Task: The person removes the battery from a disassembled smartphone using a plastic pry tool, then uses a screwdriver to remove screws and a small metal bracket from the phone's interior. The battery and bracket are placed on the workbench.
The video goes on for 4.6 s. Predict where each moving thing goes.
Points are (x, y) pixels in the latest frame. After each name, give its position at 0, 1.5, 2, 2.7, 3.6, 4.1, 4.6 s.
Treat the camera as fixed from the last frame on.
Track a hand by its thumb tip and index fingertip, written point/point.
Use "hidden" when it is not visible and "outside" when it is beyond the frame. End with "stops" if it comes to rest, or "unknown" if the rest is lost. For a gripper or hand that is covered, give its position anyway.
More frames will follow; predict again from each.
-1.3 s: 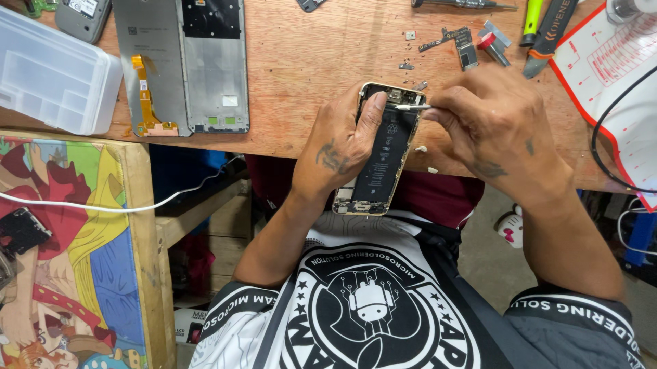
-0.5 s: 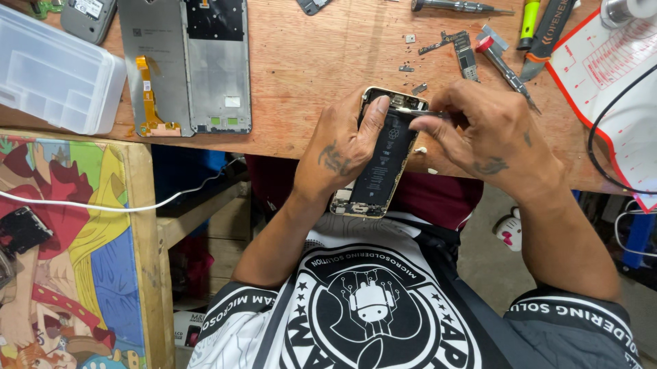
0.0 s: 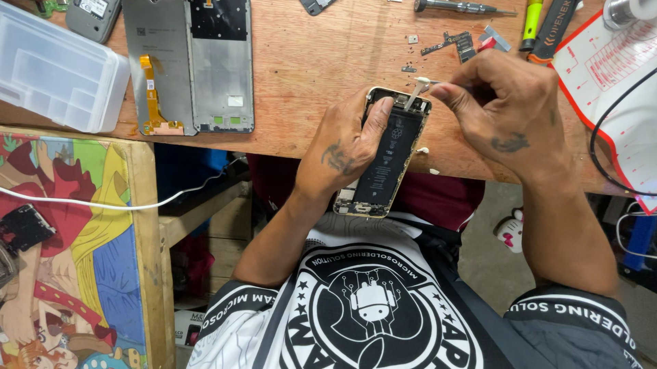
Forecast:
white adhesive strip: (420, 85) (466, 64) (459, 97) (470, 127) (448, 147) (454, 138) (453, 135)
left hand: (389, 98)/(389, 116) (387, 96)/(388, 112) (384, 94)/(383, 110) (377, 91)/(379, 108) (373, 89)/(379, 104) stops
right hand: (431, 90)/(462, 92) (483, 68)/(481, 72) (464, 100)/(460, 95) (470, 127)/(471, 120) (448, 146)/(444, 134) (455, 136)/(452, 127) (450, 135)/(448, 124)

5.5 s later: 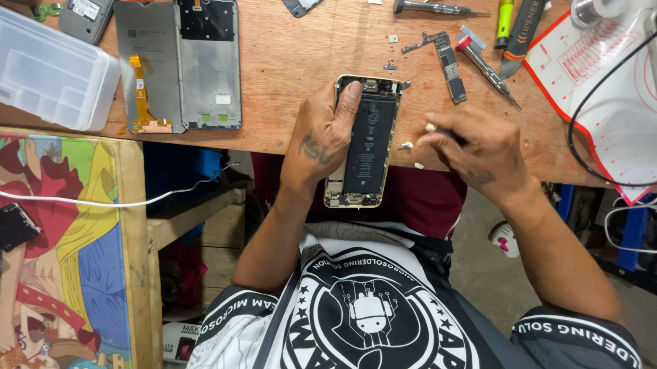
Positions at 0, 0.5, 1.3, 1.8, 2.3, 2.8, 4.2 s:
black phone battery: (370, 147) (370, 147) (370, 147) (370, 147) (361, 125) (362, 122) (367, 129)
white adhesive strip: (430, 127) (440, 119) (409, 137) stops
left hand: (356, 82)/(363, 97) (358, 81)/(366, 96) (344, 77)/(358, 93) (334, 71)/(353, 92) (339, 70)/(351, 97) (336, 67)/(348, 100) (350, 70)/(363, 97)
right hand: (423, 137)/(431, 122) (445, 125)/(444, 118) (460, 126)/(463, 102) (372, 149)/(388, 93) (360, 159)/(387, 84) (360, 163)/(383, 99) (369, 151)/(385, 96)

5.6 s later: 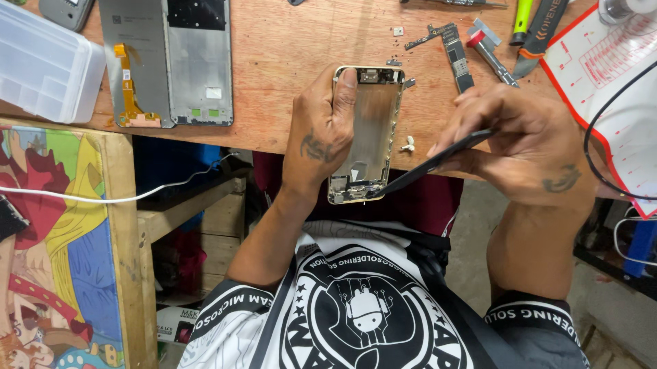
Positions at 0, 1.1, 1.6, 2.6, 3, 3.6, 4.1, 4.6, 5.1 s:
gold phone housing: (365, 134) (361, 113) (361, 113) (361, 113) (361, 113) (361, 113) (350, 123) (243, 82) (233, 84)
black phone battery: (436, 162) (436, 158) (430, 155) (427, 163) (446, 161) (486, 104) (419, 45) (383, 64) (327, 95)
left hand: (351, 70)/(356, 93) (345, 100)/(349, 85) (345, 162)/(345, 145) (379, 173)/(385, 149) (398, 169)/(388, 161) (306, 177)/(310, 178) (314, 173)/(323, 170) (242, 161)/(248, 154) (224, 153)/(229, 151)
right hand: (440, 163)/(465, 141) (481, 170)/(485, 174) (452, 173)/(469, 171) (454, 176)/(467, 167) (473, 163)/(483, 150) (524, 95)/(558, 75) (440, 61)/(469, 20) (397, 86)/(431, 57) (341, 149)/(367, 128)

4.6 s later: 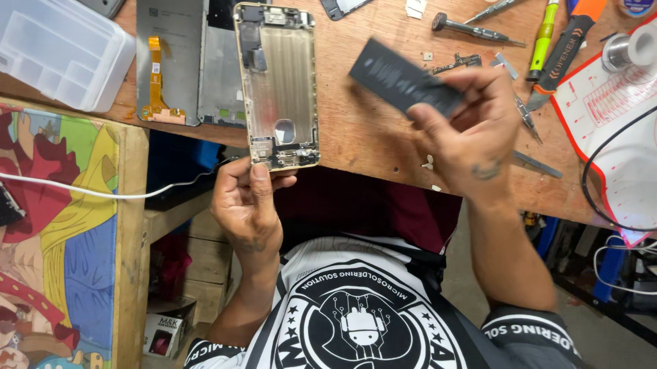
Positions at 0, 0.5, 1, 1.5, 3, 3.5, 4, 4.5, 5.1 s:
gold phone housing: (278, 87) (266, 89) (286, 94) (283, 84) (364, 115) (375, 119) (382, 119) (382, 119) (386, 114)
black phone battery: (407, 83) (351, 108) (346, 112) (342, 109) (302, 54) stops
left hand: (261, 165)/(265, 158) (243, 156)/(245, 154) (252, 153)/(254, 149) (249, 154)/(248, 145) (317, 167)/(319, 158) (341, 175)/(336, 169) (332, 163)/(328, 157) (351, 102)/(353, 92) (379, 99)/(369, 66)
right hand: (417, 105)/(453, 81) (358, 161)/(387, 143) (339, 168)/(370, 128) (331, 171)/(363, 130) (486, 142)/(502, 125) (475, 149)/(483, 136) (424, 143)/(430, 130) (403, 175)/(414, 151) (400, 187)/(417, 155)

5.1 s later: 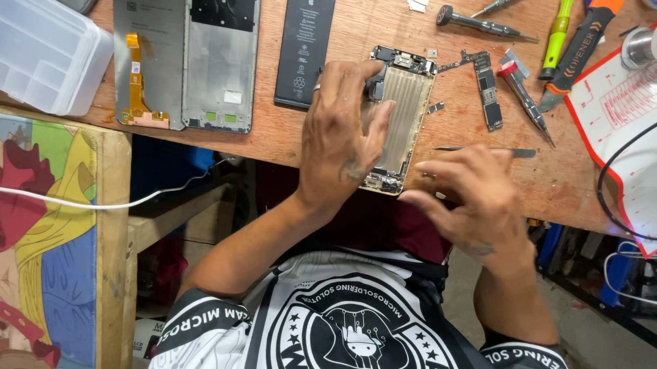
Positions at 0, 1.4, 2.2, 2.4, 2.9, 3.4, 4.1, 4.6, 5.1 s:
gold phone housing: (393, 120) (386, 124) (396, 166) (400, 137) (389, 135) (388, 157) (411, 113) (427, 108) (452, 131)
red-capped precision screwdriver: (525, 99) (552, 95) (577, 99) (575, 97) (510, 158) (574, 135) (501, 175) (450, 196) (533, 121)
metal tweezers: (488, 151) (488, 151) (488, 151) (488, 151) (479, 156) (508, 120) (495, 112) stops
left hand: (387, 103)/(377, 69) (400, 160)/(408, 55) (389, 203)/(451, 122) (396, 174)/(457, 96) (400, 170)/(437, 89) (388, 192)/(439, 118) (405, 159)/(423, 58) (431, 133)/(430, 49) (447, 168)/(458, 83)
right hand: (405, 195)/(424, 163) (540, 108)/(558, 110) (562, 98)/(575, 106) (558, 98)/(572, 104) (478, 162)/(501, 148) (531, 131)/(552, 133) (482, 171)/(481, 160) (447, 198)/(454, 189) (491, 140)/(479, 131)

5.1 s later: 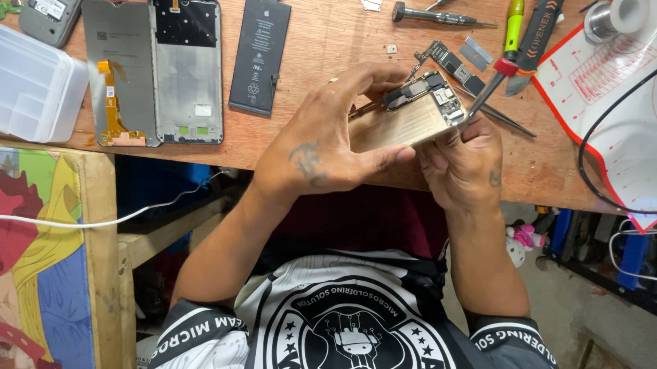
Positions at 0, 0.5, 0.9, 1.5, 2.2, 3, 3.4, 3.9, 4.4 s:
gold phone housing: (402, 119) (367, 148) stops
red-capped precision screwdriver: (483, 99) (518, 128) (512, 128) (485, 109) (486, 109) (473, 111) (461, 108) (468, 106) (466, 116)
left hand: (406, 156)/(404, 71) (384, 180)/(408, 111) (379, 185)/(396, 105) (374, 184)/(396, 122) (393, 197)/(385, 119) (393, 199)/(388, 119) (392, 198)/(387, 119) (393, 191)/(386, 118) (387, 189)/(384, 117)
right hand: (449, 123)/(439, 116) (502, 121)/(511, 127) (492, 127)/(497, 111) (454, 120)/(491, 93) (460, 118)/(542, 77) (446, 114)/(510, 77) (434, 118)/(478, 83) (457, 115)/(501, 74) (460, 127)/(505, 86)

